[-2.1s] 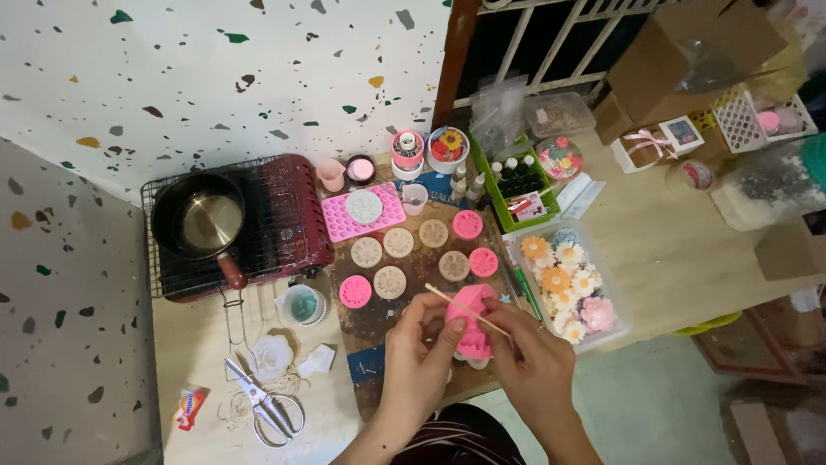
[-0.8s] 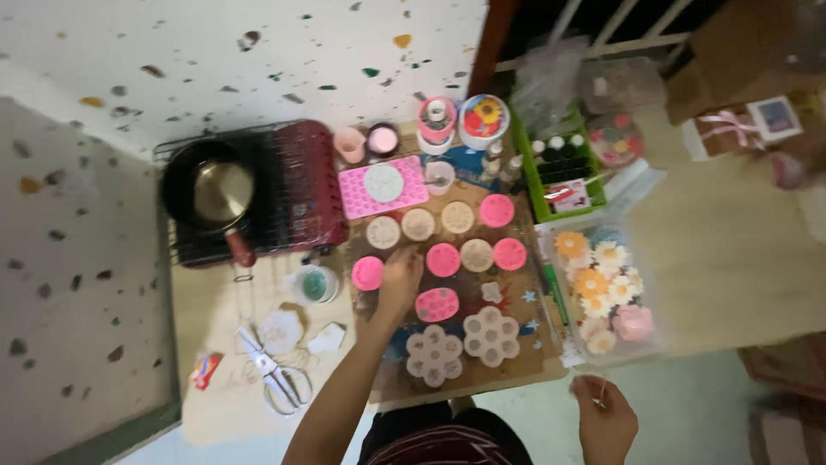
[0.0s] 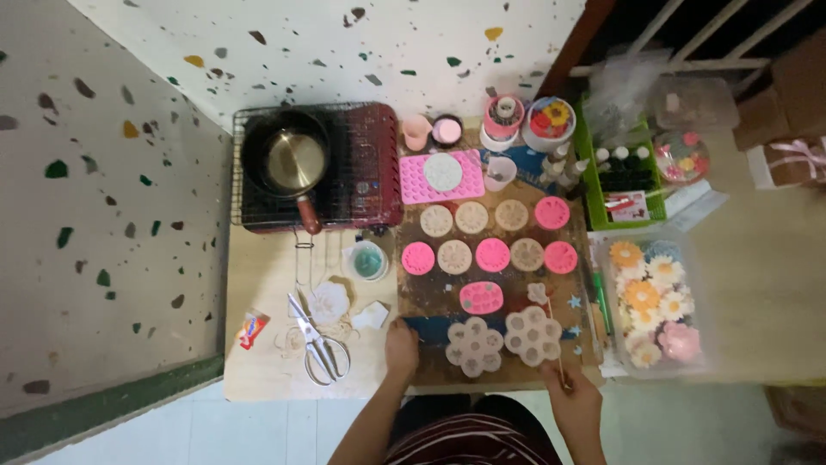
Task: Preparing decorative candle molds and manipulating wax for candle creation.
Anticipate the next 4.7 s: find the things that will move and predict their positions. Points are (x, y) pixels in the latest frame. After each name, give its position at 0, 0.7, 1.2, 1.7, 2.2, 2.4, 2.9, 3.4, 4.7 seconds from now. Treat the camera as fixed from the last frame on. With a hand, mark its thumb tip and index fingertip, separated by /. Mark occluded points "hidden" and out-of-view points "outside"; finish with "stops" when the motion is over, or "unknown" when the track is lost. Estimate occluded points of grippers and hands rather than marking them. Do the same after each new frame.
round beige silicone flower mold: (527, 254) (527, 254) (527, 254) (527, 254) (535, 255) (534, 255) (615, 292) (613, 309) (586, 300)
thin wooden skewer: (555, 338) (528, 315) (500, 307) (562, 322) (607, 340) (609, 324) (642, 293) (633, 305) (586, 278)
left hand: (411, 328)/(403, 320) (412, 332)/(403, 327) (488, 330)/(493, 334) (533, 291)/(527, 287) (543, 262)/(542, 251) (539, 268)/(545, 255) (603, 298)/(600, 273) (603, 318)/(604, 292) (584, 313)/(583, 292)
right hand: (547, 367)/(551, 365) (516, 348)/(519, 347) (491, 340)/(496, 325) (563, 331)/(568, 324) (600, 353)/(601, 349) (595, 344)/(597, 342) (647, 317)/(656, 301) (638, 334)/(652, 321) (602, 314)/(606, 303)

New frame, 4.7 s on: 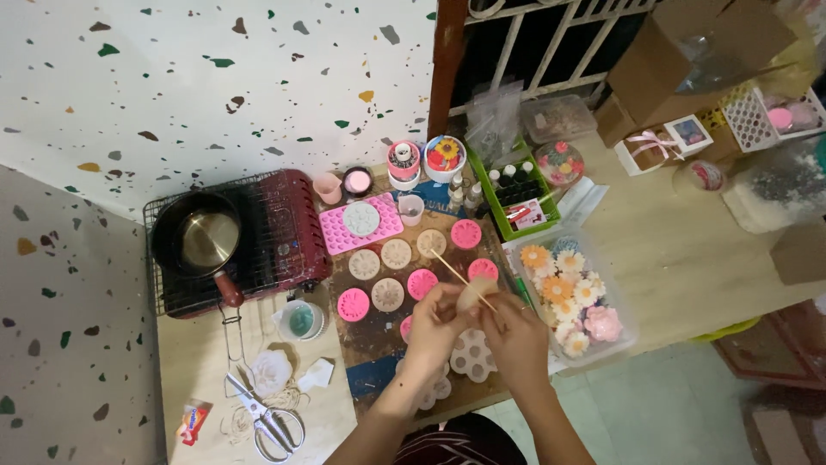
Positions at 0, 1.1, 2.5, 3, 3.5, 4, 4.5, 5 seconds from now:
round pink silicone flower mold: (483, 270) (483, 270) (486, 264) (493, 272) (515, 305) (525, 341) (511, 322) (518, 325)
round beige silicone flower mold: (476, 301) (447, 289) (448, 274) stops
thin wooden skewer: (465, 282) (571, 372) (504, 261) (495, 249) (564, 295) (596, 313) (524, 315) (603, 320)
left hand: (475, 313)/(470, 295) (450, 279)/(447, 275) (372, 399)/(364, 388) (356, 399)/(355, 380) (403, 331)/(392, 310) (493, 332)/(502, 329) (497, 331)/(506, 331) (514, 332)/(476, 277)
right hand: (485, 310)/(486, 298) (555, 383)/(560, 380) (483, 269)/(498, 269) (493, 278)/(505, 269) (538, 310)/(531, 300) (549, 345)/(542, 331) (510, 351)/(510, 324) (559, 330)/(558, 318)

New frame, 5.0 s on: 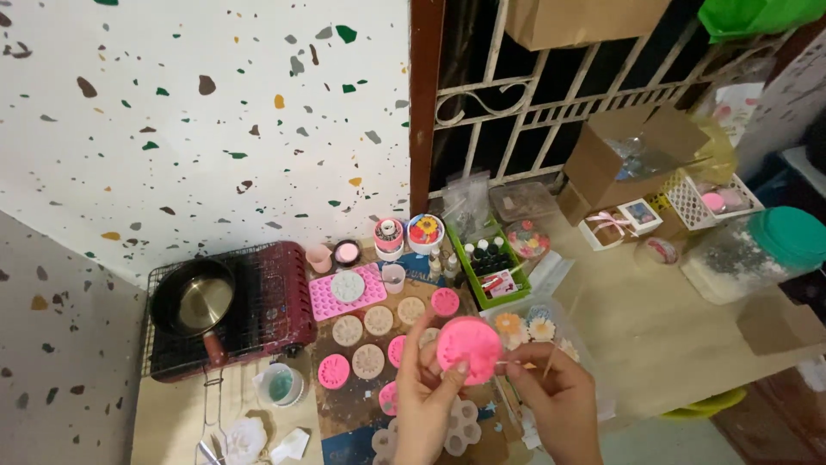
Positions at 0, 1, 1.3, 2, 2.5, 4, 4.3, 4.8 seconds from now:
round pink silicone flower mold: (469, 350) (472, 337) (470, 335) (470, 336) (473, 344) (489, 350) (503, 353) (554, 397)
thin wooden skewer: (550, 358) (513, 333) (504, 337) (525, 328) (533, 334) (542, 318) (553, 327) (803, 427)
left hand: (468, 359)/(438, 314) (476, 350)/(433, 306) (477, 352)/(426, 306) (473, 348)/(433, 305) (476, 350)/(445, 308) (490, 349)/(467, 317) (507, 351)/(483, 318) (557, 384)/(545, 329)
right hand: (514, 367)/(513, 356) (492, 340)/(495, 333) (487, 340)/(494, 332) (485, 341)/(490, 331) (493, 344)/(495, 334) (512, 345)/(512, 339) (530, 352)/(529, 344) (713, 422)/(658, 417)

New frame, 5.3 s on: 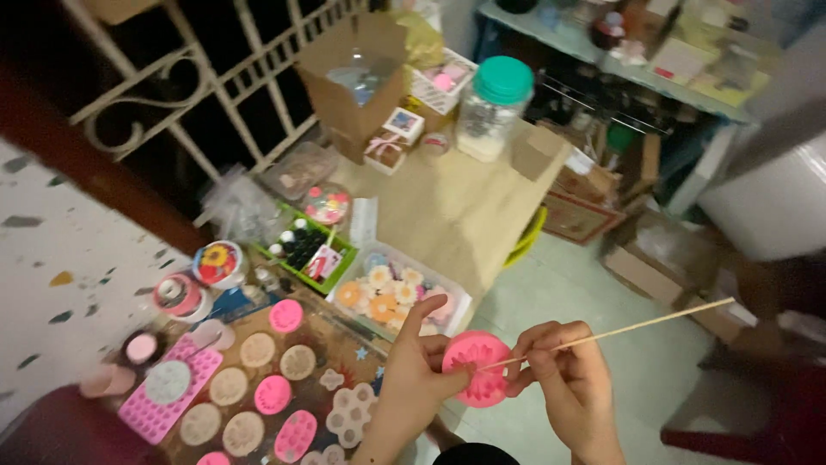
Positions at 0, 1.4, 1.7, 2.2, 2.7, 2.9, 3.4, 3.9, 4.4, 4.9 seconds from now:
round pink silicone flower mold: (479, 368) (518, 351) (511, 347) (483, 347) (454, 349) (450, 359) (418, 374) (402, 375) (307, 367) (333, 353)
thin wooden skewer: (604, 335) hidden (544, 322) (528, 344) (651, 324) (606, 329) (577, 329) (535, 293) (445, 270) (456, 340)
left hand: (466, 374)/(444, 299) (495, 347)/(476, 308) (482, 349)/(471, 317) (450, 342)/(466, 321) (424, 343)/(437, 326) (419, 350)/(433, 335) (390, 359)/(410, 343) (380, 362)/(394, 344) (292, 379)/(298, 366) (319, 353)/(317, 352)
right hand: (539, 350)/(540, 348) (606, 370)/(591, 368) (509, 360)/(526, 345) (491, 350)/(500, 349) (586, 337)/(540, 342) (539, 349)/(532, 344) (480, 339)/(484, 328) (451, 328)/(454, 321) (450, 261)/(435, 272) (442, 331)/(447, 346)

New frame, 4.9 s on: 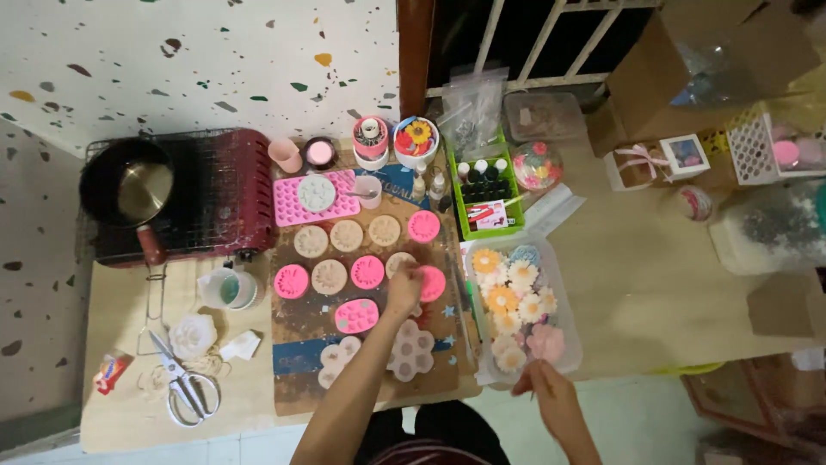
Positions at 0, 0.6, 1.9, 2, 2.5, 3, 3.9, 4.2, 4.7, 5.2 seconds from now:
round pink silicone flower mold: (430, 283) (428, 253) stops
thin wooden skewer: (536, 384) hidden (452, 310) (456, 303) stops
small metal spoon: (361, 194) (361, 194) (361, 194) (361, 194) (361, 194) (361, 194) hidden hidden (353, 177) (251, 259)
left hand: (418, 270)/(415, 266) (422, 258)/(427, 253) (324, 409)/(326, 412) (307, 453)/(314, 459) outside (251, 429)/(252, 426) (192, 411)/(195, 402) (216, 388)/(229, 380) (153, 367)/(167, 368) (242, 322)/(203, 299)
right hand: (534, 366)/(523, 379) (555, 370)/(544, 381) (448, 336)/(458, 322) (441, 324)/(442, 313) (412, 293)/(422, 294) (359, 310)/(369, 295) (339, 309)/(345, 302) (219, 363)/(224, 342) (349, 182)/(362, 169) (263, 250)/(264, 247)

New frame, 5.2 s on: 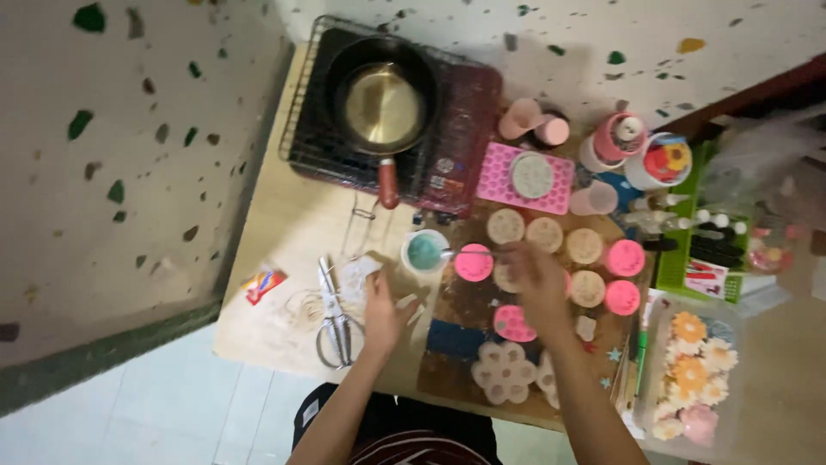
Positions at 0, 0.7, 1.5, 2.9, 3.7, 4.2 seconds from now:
small metal spoon: (472, 251) (430, 256) stops
left hand: (417, 303)/(387, 263) (418, 283)/(399, 243) (415, 281)/(397, 234) (423, 282)/(388, 243) (419, 281)/(395, 245) (420, 283)/(400, 244)
right hand: (513, 257)/(504, 250) (436, 257)/(436, 253) (431, 267)/(429, 259) (434, 264)/(426, 249) (439, 258)/(438, 250) (438, 263)/(434, 256)

